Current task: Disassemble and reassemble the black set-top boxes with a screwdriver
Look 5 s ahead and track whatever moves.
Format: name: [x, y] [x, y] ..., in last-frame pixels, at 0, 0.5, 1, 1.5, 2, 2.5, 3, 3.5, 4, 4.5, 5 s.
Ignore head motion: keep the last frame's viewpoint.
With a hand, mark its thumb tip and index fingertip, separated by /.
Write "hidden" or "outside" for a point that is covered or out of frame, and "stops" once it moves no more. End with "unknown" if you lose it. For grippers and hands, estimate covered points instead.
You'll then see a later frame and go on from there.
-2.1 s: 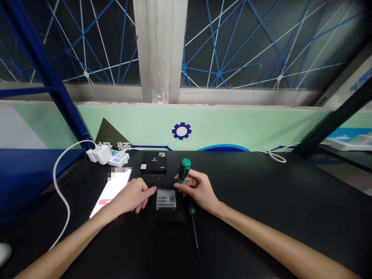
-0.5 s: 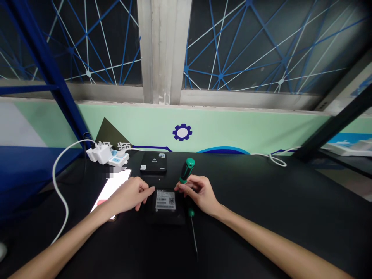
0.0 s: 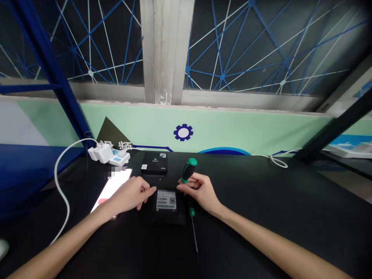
left hand: [158, 187]/[144, 204] [159, 188]/[143, 205] [159, 189]/[144, 205] [159, 190]/[143, 204] [159, 190]/[143, 205] [160, 190]/[143, 205] [159, 190]/[141, 203] [159, 191]/[140, 201] [159, 191]/[140, 200] [159, 192]/[140, 201] [155, 187]/[138, 192]

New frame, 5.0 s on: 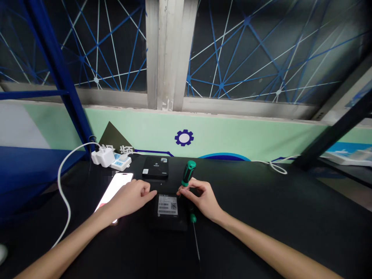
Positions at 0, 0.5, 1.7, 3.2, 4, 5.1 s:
green and black screwdriver: [185, 183] [188, 184] [186, 183] [196, 190] [208, 182] [200, 197]
black set-top box cover with white label: [168, 207] [168, 207] [168, 207] [168, 207] [163, 216] [164, 210]
left hand: [157, 192]/[140, 197] [157, 193]/[139, 196] [157, 192]/[140, 197] [161, 201]/[156, 190] [159, 206]/[157, 196] [160, 193]/[156, 193]
right hand: [180, 189]/[182, 196] [178, 191]/[182, 193] [180, 189]/[182, 194] [184, 183]/[178, 194] [200, 164]/[201, 174] [190, 181]/[192, 180]

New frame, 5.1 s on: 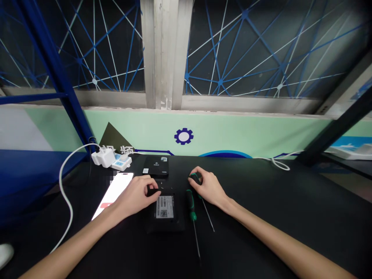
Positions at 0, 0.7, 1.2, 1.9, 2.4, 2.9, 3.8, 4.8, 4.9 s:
green and black screwdriver: [200, 195] [200, 199] [200, 200] [193, 199] stops
green and black screwdriver: [193, 216] [193, 216] [193, 216] [192, 215] [191, 191] [196, 172] [188, 169] [184, 166] [183, 167]
left hand: [160, 192]/[157, 192] [156, 190]/[160, 192] [157, 192]/[160, 193] [160, 194]/[160, 192] [159, 192]/[160, 192] [167, 220]/[165, 189] [164, 239]/[166, 188] stops
right hand: [190, 179]/[192, 178] [190, 183]/[192, 184] [189, 182]/[191, 183] [193, 220]/[187, 194] [192, 196]/[191, 170] [198, 169]/[206, 156] [188, 164]/[195, 150] [178, 169]/[190, 147] [178, 168]/[190, 147]

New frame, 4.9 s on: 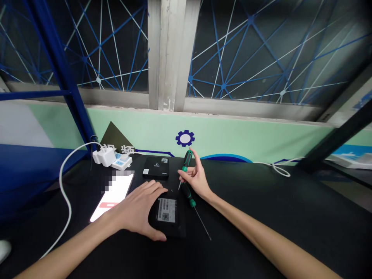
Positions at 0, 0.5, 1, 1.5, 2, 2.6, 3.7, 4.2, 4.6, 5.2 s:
green and black screwdriver: [184, 169] [183, 170] [183, 170] [182, 172] [183, 172] [184, 172] [184, 172] [189, 168] [196, 174] [205, 206]
left hand: [163, 242]/[167, 191] [163, 241]/[169, 191] [162, 241]/[169, 190] [164, 246]/[173, 192] [164, 243]/[170, 188] [165, 241]/[170, 191] [165, 242]/[172, 192] [164, 238]/[169, 196] [166, 234]/[168, 194] [166, 201]/[166, 182]
right hand: [178, 170]/[192, 150] [178, 172]/[190, 152] [178, 172]/[188, 154] [178, 174]/[182, 158] [177, 174]/[184, 156] [178, 173]/[190, 152] [178, 173]/[185, 155] [184, 166]/[195, 152] [189, 166]/[189, 157] [188, 181]/[187, 180]

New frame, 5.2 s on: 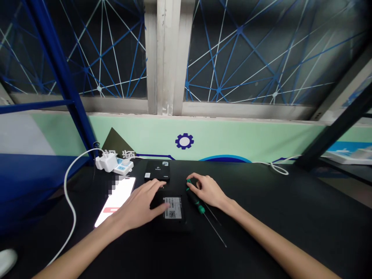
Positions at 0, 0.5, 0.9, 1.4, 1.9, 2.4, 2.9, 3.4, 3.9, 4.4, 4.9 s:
black set-top box cover with white label: [173, 209] [172, 209] [172, 209] [173, 208] [173, 209] [176, 195] [173, 175] [167, 172] stops
left hand: [168, 204]/[167, 185] [153, 194]/[159, 195] [153, 194]/[159, 194] [150, 194]/[159, 192] [149, 194]/[158, 192] [147, 193]/[150, 196] [151, 201]/[146, 211] [153, 201]/[145, 208] [154, 201]/[145, 206] [153, 201]/[144, 205] [151, 194]/[146, 204]
right hand: [189, 183]/[188, 182] [188, 182]/[187, 182] [187, 188]/[190, 190] [182, 221]/[176, 197] [185, 238]/[175, 202] [186, 215]/[188, 193] [173, 187]/[186, 181] [169, 185]/[179, 176] [184, 198]/[183, 199] [184, 206]/[183, 203] [185, 205]/[186, 204]

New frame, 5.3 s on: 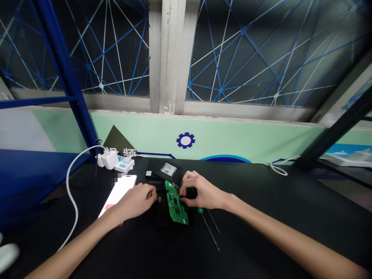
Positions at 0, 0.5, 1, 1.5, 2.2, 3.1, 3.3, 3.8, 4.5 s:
black set-top box cover with white label: [169, 170] [169, 170] [169, 170] [169, 170] [169, 170] [169, 170] [169, 170] [169, 171] [177, 186]
green circuit board: [176, 203] [186, 189] [189, 189] [181, 201] [174, 207] [173, 210] stops
right hand: [183, 201]/[184, 199] [187, 188]/[187, 190] [189, 188]/[190, 190] [186, 200]/[188, 201] [183, 204]/[184, 202] [184, 202]/[185, 199] [184, 191]/[182, 184] [165, 185]/[170, 164] [182, 206]/[179, 181]

